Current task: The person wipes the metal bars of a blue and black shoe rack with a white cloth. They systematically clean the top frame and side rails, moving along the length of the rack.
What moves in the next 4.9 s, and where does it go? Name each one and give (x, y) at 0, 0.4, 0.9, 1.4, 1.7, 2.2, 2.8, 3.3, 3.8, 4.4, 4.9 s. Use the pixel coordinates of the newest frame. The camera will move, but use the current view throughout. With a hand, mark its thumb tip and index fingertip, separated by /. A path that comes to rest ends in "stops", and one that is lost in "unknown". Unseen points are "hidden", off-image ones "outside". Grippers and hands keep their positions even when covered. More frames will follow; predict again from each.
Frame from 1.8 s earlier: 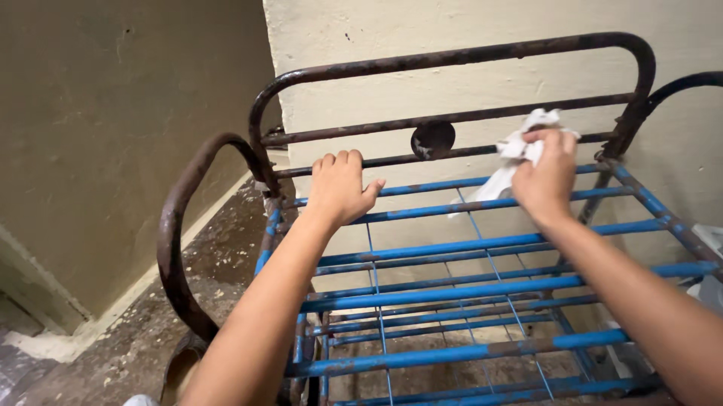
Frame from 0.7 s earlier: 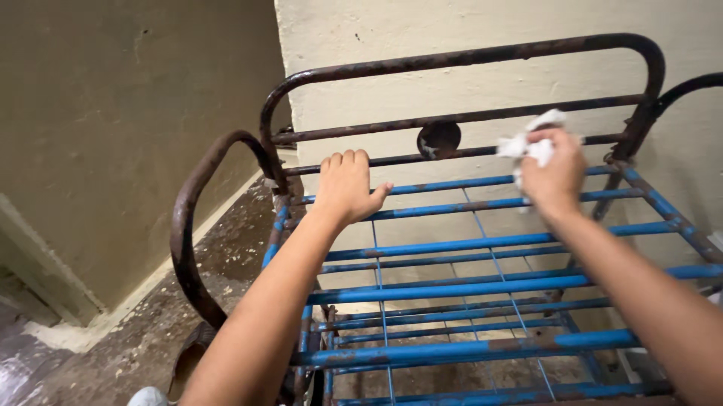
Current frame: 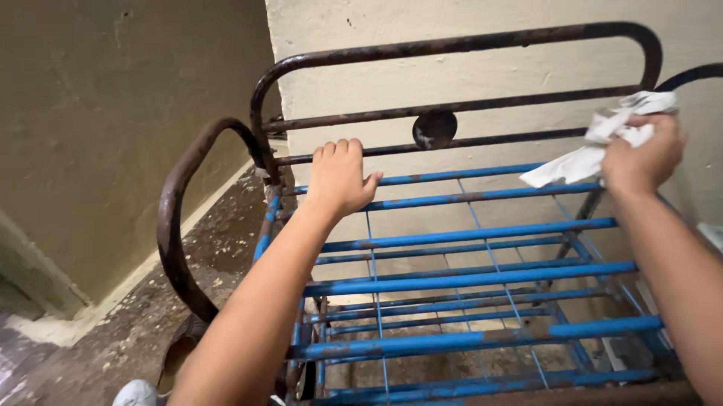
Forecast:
white cloth: (610, 133) (500, 143) (621, 121) (493, 142) (475, 147) (565, 132) (597, 126) (529, 137) (534, 131) (487, 137) (604, 114)
right hand: (626, 142)/(637, 125) (504, 151)/(506, 135) (629, 136)/(642, 111) (495, 156)/(500, 138) (474, 161)/(481, 126) (579, 144)/(594, 122) (609, 136)/(628, 112) (534, 146)/(546, 122) (550, 138)/(548, 114) (493, 142)/(501, 115) (616, 126)/(631, 96)

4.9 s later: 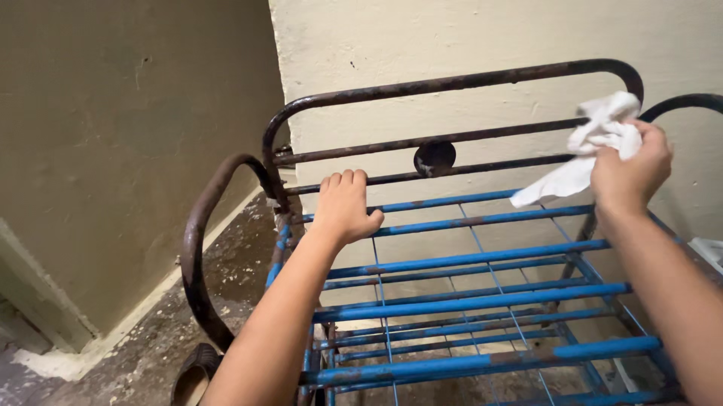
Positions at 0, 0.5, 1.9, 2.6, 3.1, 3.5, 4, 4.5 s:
white cloth: (596, 141) (469, 171) (503, 165) (479, 170) (593, 141) (525, 164) (494, 166) (566, 153)
right hand: (610, 151)/(621, 123) (474, 181)/(477, 156) (517, 163)/(511, 142) (483, 180)/(482, 157) (598, 148)/(612, 125) (526, 172)/(537, 150) (515, 174)/(506, 149) (557, 163)/(574, 141)

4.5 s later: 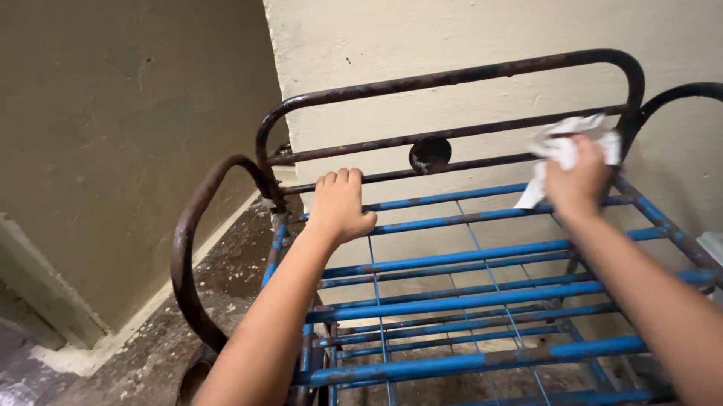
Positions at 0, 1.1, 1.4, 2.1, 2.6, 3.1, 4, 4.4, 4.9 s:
white cloth: (565, 149) (508, 164) (465, 176) (520, 160) (508, 159) (524, 159) (398, 174) (280, 179) (336, 176)
left hand: (365, 211)/(355, 180) (364, 213)/(355, 182) (363, 212)/(356, 181) (367, 211)/(357, 180) (364, 211)/(357, 181) (367, 211)/(358, 181) (408, 176)/(381, 141) (301, 187)/(246, 187) (355, 190)/(326, 173)
right hand: (556, 159)/(573, 136) (515, 170)/(517, 145) (465, 187)/(453, 165) (520, 171)/(526, 147) (526, 165)/(518, 139) (524, 170)/(533, 142) (461, 197)/(449, 186) (545, 161)/(567, 154) (552, 162)/(566, 158)

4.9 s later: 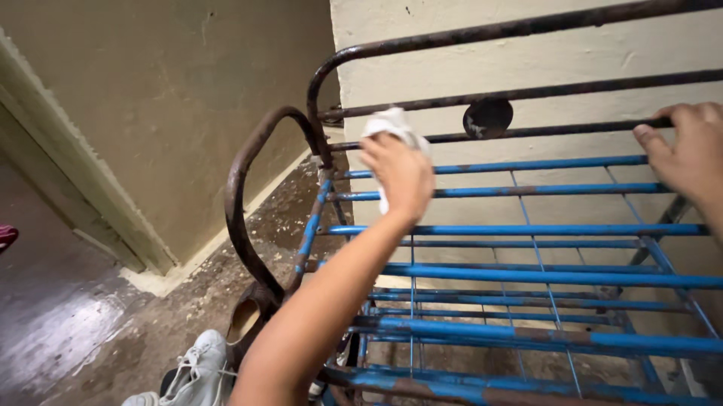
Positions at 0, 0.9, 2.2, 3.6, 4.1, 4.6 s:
white cloth: (392, 135) (343, 152) (392, 148) (381, 149) (385, 171) (349, 171)
left hand: (410, 151)/(381, 131) (356, 133)/(323, 140) (392, 155)/(383, 129) (384, 149)/(378, 135) (423, 151)/(422, 137) (379, 147)/(376, 147)

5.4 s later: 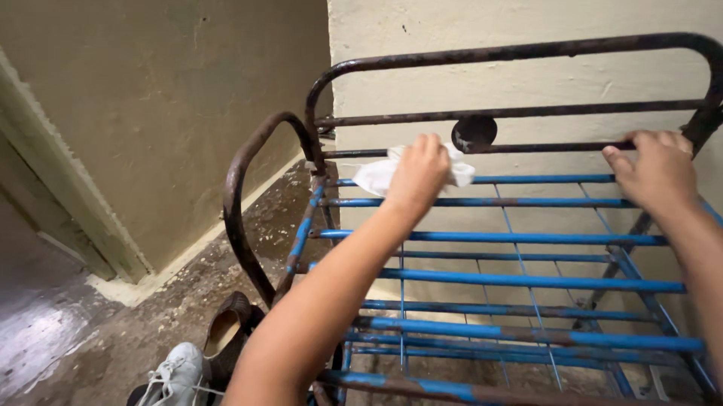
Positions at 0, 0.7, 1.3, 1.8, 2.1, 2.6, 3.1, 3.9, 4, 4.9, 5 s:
white cloth: (407, 169) (363, 169) (340, 174) (327, 176) (407, 169) (351, 169) (324, 176) (313, 178) (312, 181) (338, 176) (321, 178)
left hand: (435, 162)/(435, 154) (393, 166)/(394, 150) (369, 159)/(366, 153) (361, 156)/(357, 151) (433, 168)/(439, 144) (386, 155)/(380, 149) (358, 154)/(356, 146) (340, 155)/(335, 154) (339, 158)/(334, 155) (372, 160)/(370, 157) (351, 158)/(346, 156)

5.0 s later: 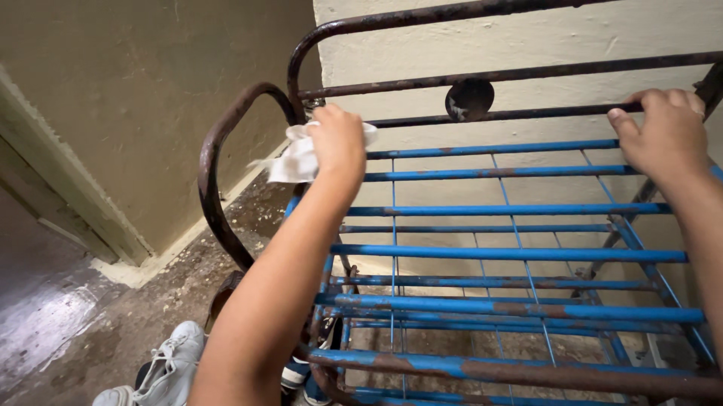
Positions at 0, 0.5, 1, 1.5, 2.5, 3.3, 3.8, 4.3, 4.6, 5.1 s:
white cloth: (314, 150) (344, 143) (344, 146) (310, 162) (351, 142) (446, 141) (432, 171) (304, 82) (301, 100) (317, 147)
left hand: (344, 128)/(340, 127) (380, 139)/(383, 124) (377, 134)/(380, 126) (342, 131)/(329, 125) (386, 138)/(387, 117) (449, 126)/(458, 117) (267, 104)/(247, 94) (267, 92)/(264, 119) (257, 98)/(260, 123) (257, 94)/(258, 121)
right hand: (624, 121)/(639, 115) (620, 122)/(639, 113) (623, 121)/(638, 112) (625, 123)/(639, 117) (627, 126)/(641, 121) (429, 187)/(436, 110) (445, 195)/(428, 149) (320, 102)/(286, 67) (309, 120)/(297, 104) (322, 157)/(307, 150)

